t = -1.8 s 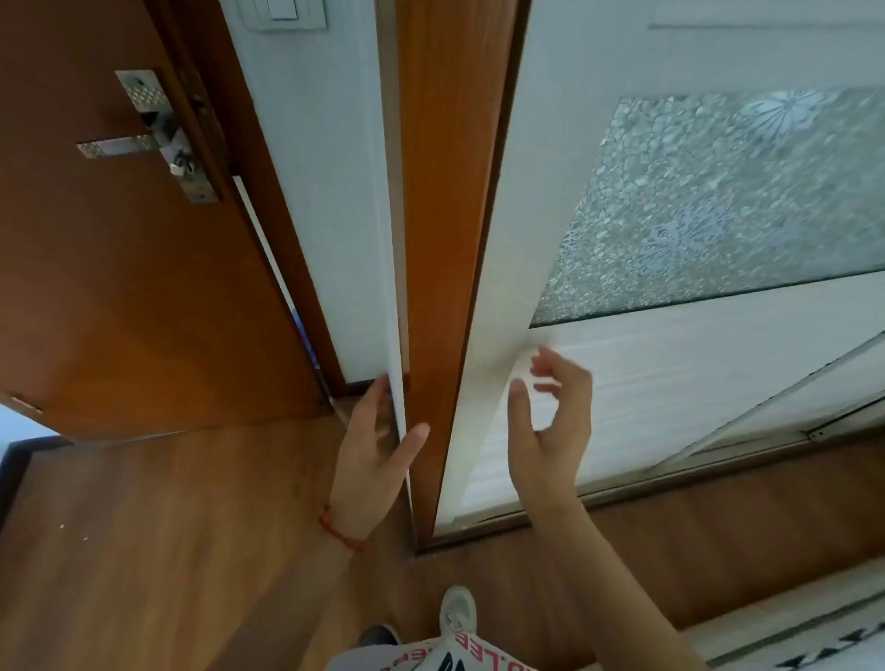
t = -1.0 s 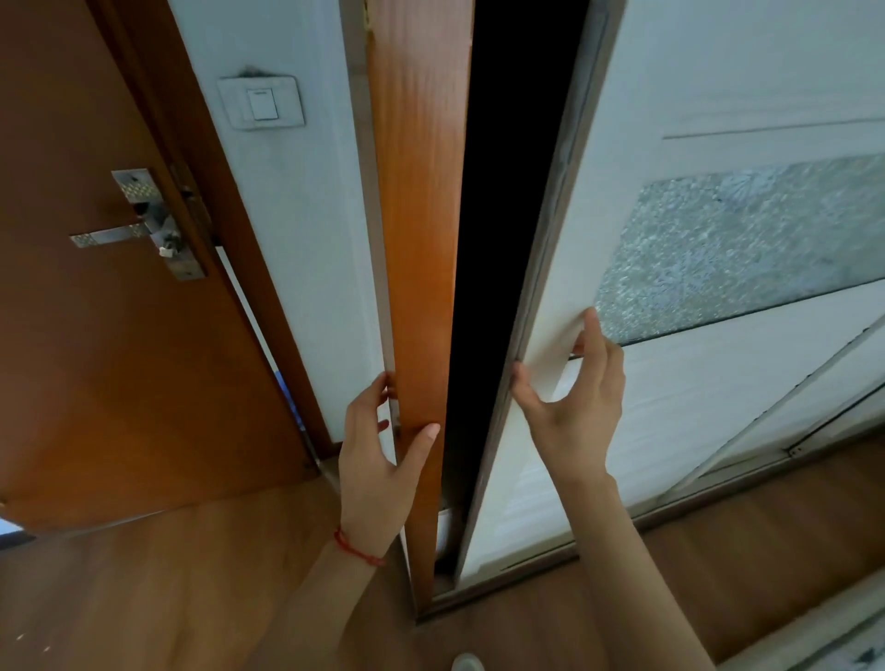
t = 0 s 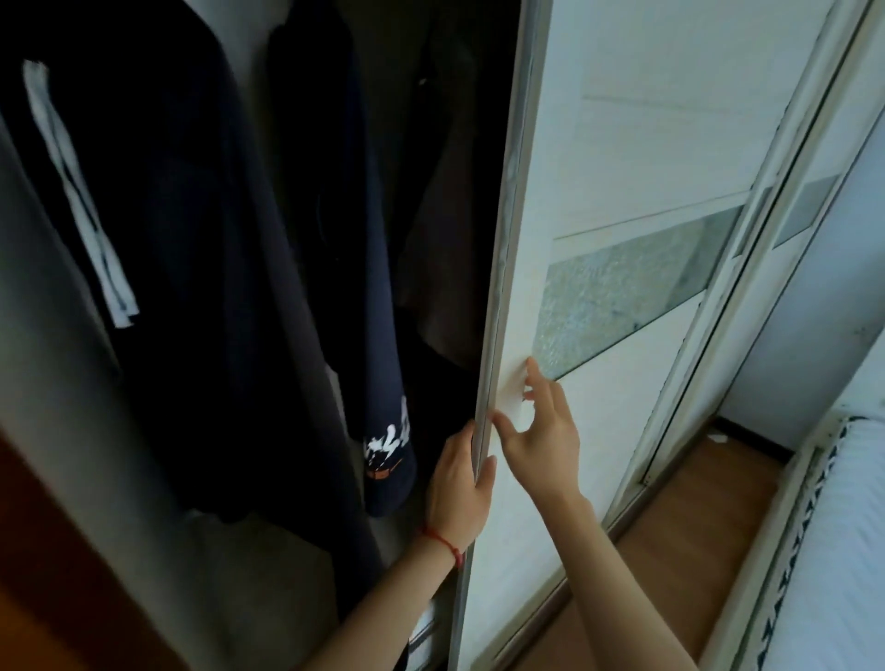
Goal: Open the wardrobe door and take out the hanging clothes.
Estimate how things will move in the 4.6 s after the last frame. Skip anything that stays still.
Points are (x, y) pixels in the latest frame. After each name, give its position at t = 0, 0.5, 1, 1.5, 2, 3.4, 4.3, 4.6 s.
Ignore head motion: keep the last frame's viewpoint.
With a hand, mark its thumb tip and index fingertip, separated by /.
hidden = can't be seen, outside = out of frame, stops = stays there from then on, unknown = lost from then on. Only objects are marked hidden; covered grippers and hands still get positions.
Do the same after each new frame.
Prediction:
white sliding wardrobe door: (622, 297) (677, 268) (693, 255) (703, 253) stops
gray T-shirt on blue hanger: (442, 249) (442, 249) (442, 249) (444, 253) (455, 243) (471, 303) (573, 567) (711, 620)
black T-shirt on blue hanger: hidden (546, 227) (546, 227) (546, 227) (546, 227) (584, 281) (775, 619) outside
left hand: (504, 442)/(477, 417) (579, 343)/(556, 333) (530, 116)/(519, 84) (488, 82)/(463, 89) (484, 44)/(492, 59) (495, 159)/(496, 178) (647, 449)/(647, 472) (790, 503)/(788, 520)
right hand: (488, 410)/(526, 357) (568, 364)/(598, 322) (609, 336)/(637, 300) (630, 321)/(659, 290) (622, 119)/(626, 98) (630, 174)/(631, 200) outside outside

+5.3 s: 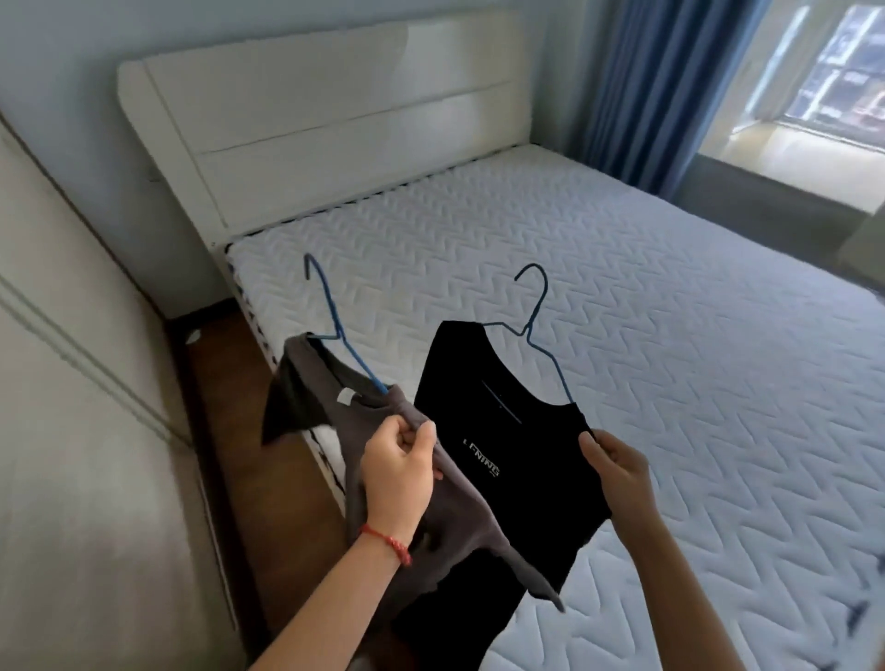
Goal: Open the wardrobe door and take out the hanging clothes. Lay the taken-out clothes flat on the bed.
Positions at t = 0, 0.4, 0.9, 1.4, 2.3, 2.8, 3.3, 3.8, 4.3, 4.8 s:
gray T-shirt on blue hanger: (429, 526) (493, 517) (478, 506) (547, 468) stops
black T-shirt on blue hanger: (519, 470) (605, 527) (584, 489) stops
left hand: (425, 417)/(424, 445) (551, 422)/(546, 435) (421, 484)/(420, 482) outside unknown
right hand: (576, 436)/(575, 456) (656, 495)/(643, 504) (569, 483)/(564, 487) (278, 568)/(283, 568) unknown

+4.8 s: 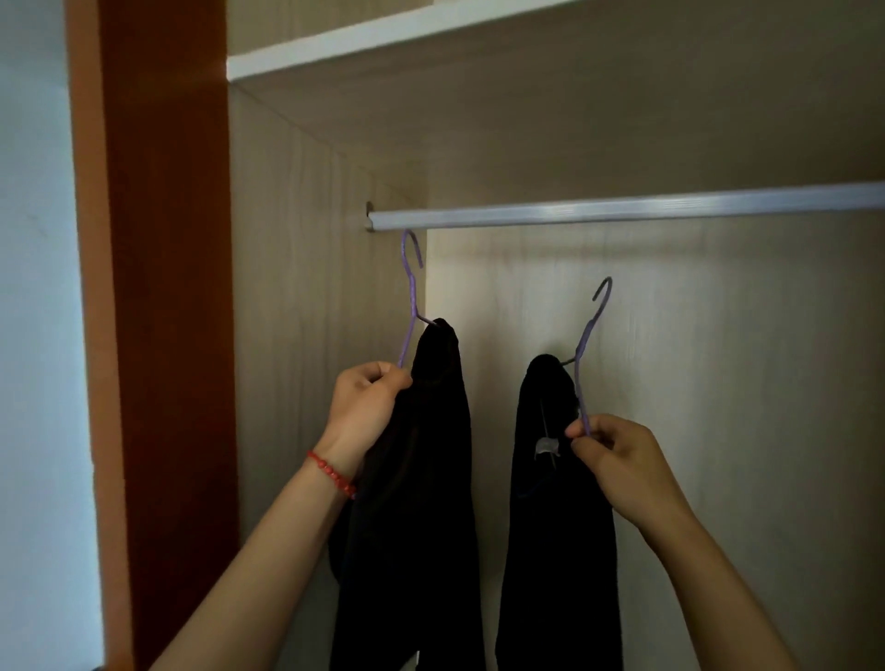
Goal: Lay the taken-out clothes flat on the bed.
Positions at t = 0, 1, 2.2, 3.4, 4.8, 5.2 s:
navy printed shorts on purple hanger: (557, 553) outside hidden hidden hidden hidden
right hand: (571, 435)/(560, 434) outside unknown

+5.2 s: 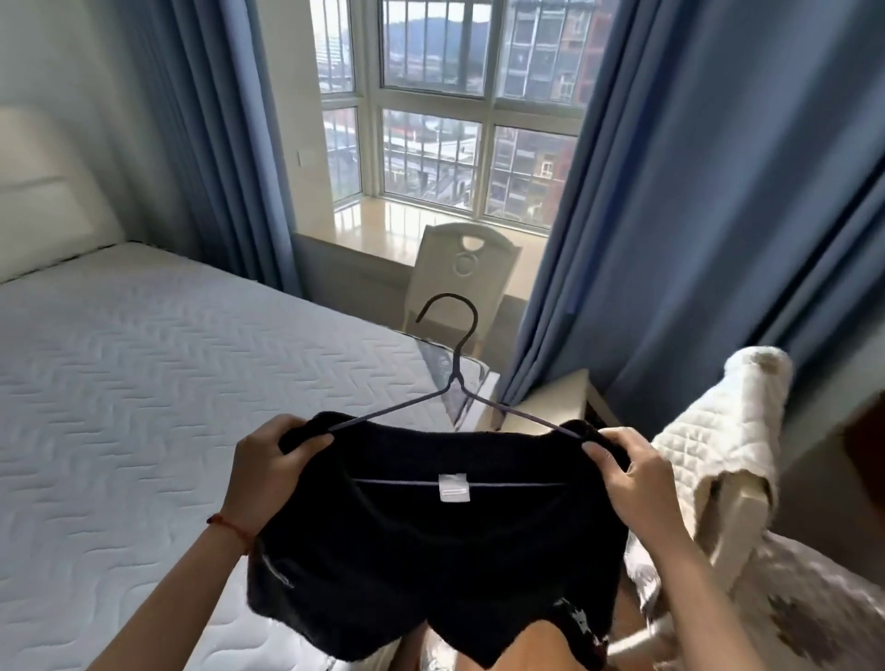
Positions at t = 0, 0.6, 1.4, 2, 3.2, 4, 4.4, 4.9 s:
navy printed shorts on purple hanger: (436, 553) (456, 355) (427, 308) (388, 338) (382, 386) (384, 388) (385, 391) (375, 395)
left hand: (330, 433)/(322, 431) (370, 320)/(364, 320) (356, 295)/(347, 302) (361, 357)/(351, 361) (364, 478)/(372, 478) (414, 447)/(417, 464) (422, 441)/(425, 451) (445, 416)/(448, 412)
right hand: (584, 445)/(585, 443) (514, 282)/(516, 280) (421, 250)/(421, 252) (414, 305)/(412, 308) (427, 406)/(427, 409) (461, 374)/(464, 372) (464, 393)/(465, 397) (464, 371)/(465, 377)

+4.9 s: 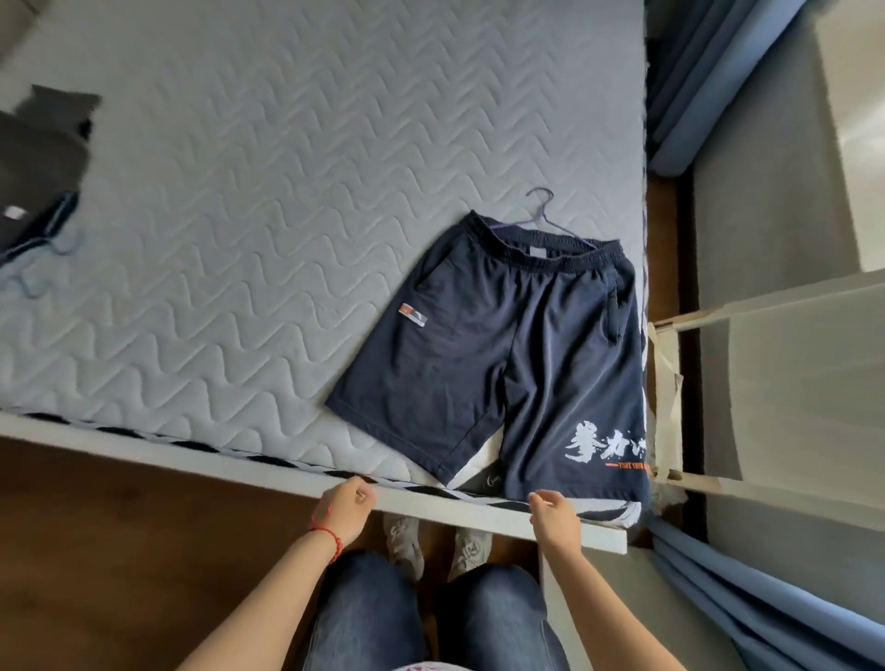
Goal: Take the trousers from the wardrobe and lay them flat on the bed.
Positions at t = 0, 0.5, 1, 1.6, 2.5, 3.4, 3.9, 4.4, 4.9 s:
left hand: (372, 493)/(374, 499) (175, 640)/(178, 654) outside outside outside outside outside outside outside
right hand: (526, 495)/(525, 497) (383, 503)/(380, 517) (193, 486)/(176, 500) outside outside outside outside outside outside

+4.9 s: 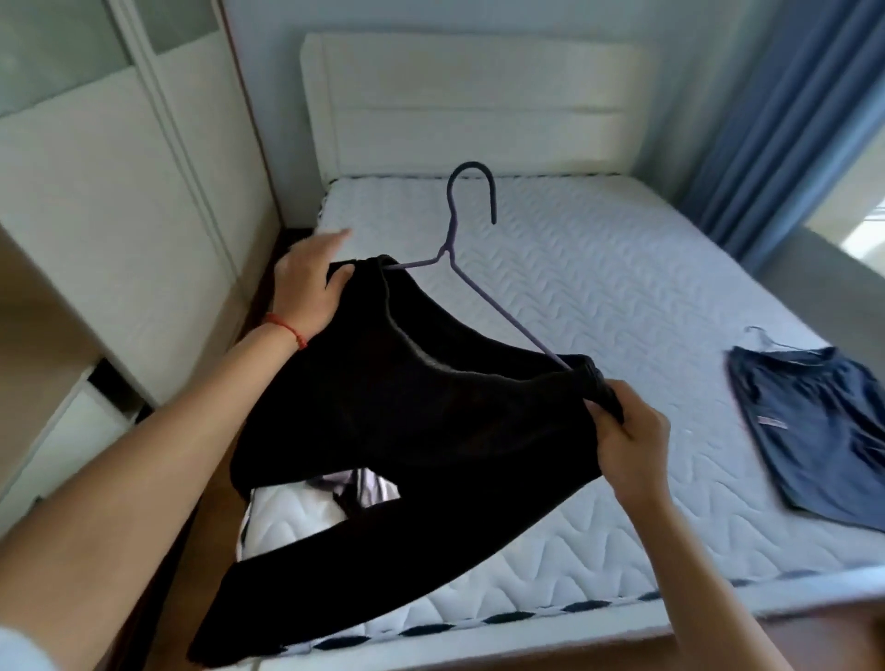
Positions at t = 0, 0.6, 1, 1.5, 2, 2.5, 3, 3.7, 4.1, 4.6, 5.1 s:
black trousers on purple hanger: (422, 443) outside outside outside outside outside outside (724, 386) (708, 401) stops
left hand: (348, 265)/(346, 237) outside outside outside outside outside (871, 227)/(856, 227) (675, 315)/(658, 309) (686, 429)/(669, 425) (671, 478)/(644, 485) (694, 465)/(701, 479)
right hand: (590, 404)/(580, 394) outside outside outside outside outside outside (768, 307)/(772, 305) (783, 409)/(778, 413) (732, 482)/(727, 485) (744, 460)/(736, 461)

